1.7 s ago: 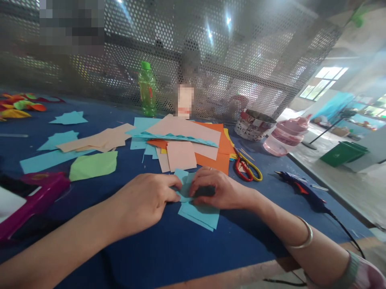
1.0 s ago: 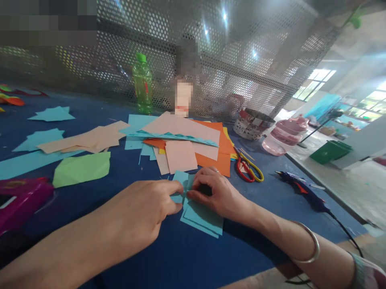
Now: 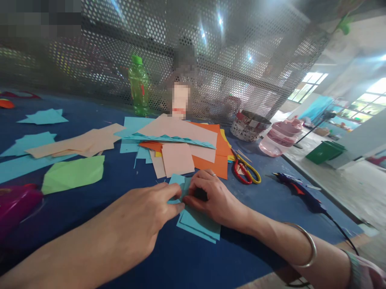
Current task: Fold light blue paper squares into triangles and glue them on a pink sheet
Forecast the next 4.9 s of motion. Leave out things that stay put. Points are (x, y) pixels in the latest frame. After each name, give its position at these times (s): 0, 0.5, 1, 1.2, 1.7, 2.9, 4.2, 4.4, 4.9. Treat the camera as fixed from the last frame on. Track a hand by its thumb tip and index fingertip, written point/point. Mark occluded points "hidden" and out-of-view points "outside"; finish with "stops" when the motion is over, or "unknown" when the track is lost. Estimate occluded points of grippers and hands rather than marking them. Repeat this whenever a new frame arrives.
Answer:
light blue folded paper square: (181, 189) (181, 189) (181, 189) (181, 189) (180, 190) (181, 190) (180, 163) (177, 166) (180, 171)
left hand: (153, 215)/(181, 220) (156, 217)/(181, 221) (156, 218)/(180, 223) (156, 219)/(177, 223) (156, 219)/(177, 224) (153, 216)/(177, 223) (188, 173)/(184, 185) (179, 172)/(175, 178) (182, 177)/(175, 184)
right hand: (185, 199)/(192, 199) (182, 200)/(192, 199) (182, 200)/(191, 198) (181, 200)/(191, 195) (185, 196)/(191, 192) (198, 185)/(193, 179) (203, 178)/(193, 177) (199, 191)/(186, 181) (195, 192)/(178, 190)

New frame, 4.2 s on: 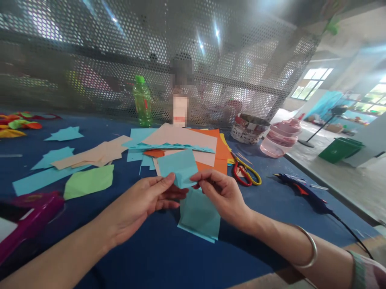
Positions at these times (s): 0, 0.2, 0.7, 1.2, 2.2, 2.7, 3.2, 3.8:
light blue folded paper square: (179, 168) (175, 171) (179, 175) (181, 177) (180, 177) (181, 178) (182, 178) (184, 179)
left hand: (184, 177)/(183, 188) (177, 176)/(174, 182) (180, 180)/(174, 187) unknown
right hand: (200, 181)/(191, 180) (196, 193)/(184, 184) (193, 194)/(178, 192) (191, 195)/(179, 192) (190, 195)/(186, 190) (185, 203)/(183, 194) (187, 189)/(192, 192) (192, 187)/(198, 193)

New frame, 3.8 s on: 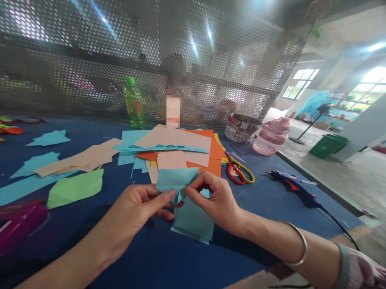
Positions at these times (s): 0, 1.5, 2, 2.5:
right hand: (184, 189)/(192, 195) (182, 193)/(193, 187) (181, 189)/(192, 169) (167, 201)/(179, 184)

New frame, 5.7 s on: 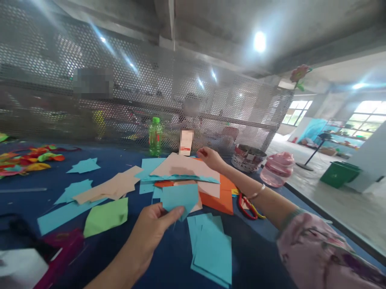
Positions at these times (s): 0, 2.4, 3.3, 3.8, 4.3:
light blue folded paper square: hidden (203, 221) (207, 216) (201, 212) (196, 205)
right hand: (195, 154)/(196, 153) (195, 231)/(203, 233) (200, 221)/(204, 226) (195, 234)/(196, 228) (200, 221)/(208, 228)

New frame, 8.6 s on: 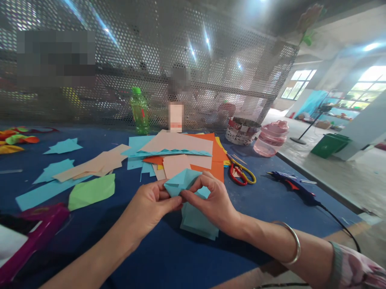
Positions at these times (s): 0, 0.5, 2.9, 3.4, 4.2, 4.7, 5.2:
left hand: (193, 201)/(188, 187) (190, 201)/(185, 185) (184, 186)/(174, 189) (181, 178)/(179, 182) (181, 181)/(179, 179) (182, 183)/(179, 181) (189, 190)/(186, 181)
right hand: (183, 191)/(194, 198) (182, 193)/(193, 173) (184, 191)/(191, 171) (184, 201)/(186, 172) (184, 197)/(177, 195) (181, 201)/(181, 197) (182, 192)/(190, 190)

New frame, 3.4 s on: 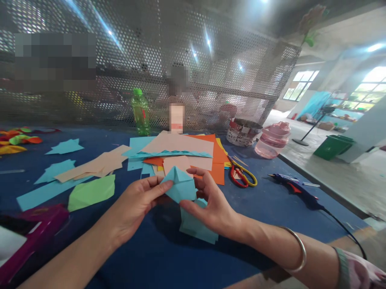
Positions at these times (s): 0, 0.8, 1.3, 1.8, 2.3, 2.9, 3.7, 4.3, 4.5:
left hand: (180, 180)/(179, 184) (181, 183)/(179, 181) (182, 185)/(179, 182) (188, 193)/(186, 183) (191, 198)/(189, 185) (189, 195)/(184, 182) (189, 195)/(184, 184) (191, 198)/(183, 179) (192, 199)/(181, 180)
right hand: (184, 203)/(186, 174) (183, 199)/(177, 197) (181, 203)/(180, 199) (182, 194)/(190, 192) (182, 191)/(193, 196) (182, 193)/(192, 174) (184, 193)/(190, 173) (180, 198)/(186, 175) (181, 201)/(186, 175)

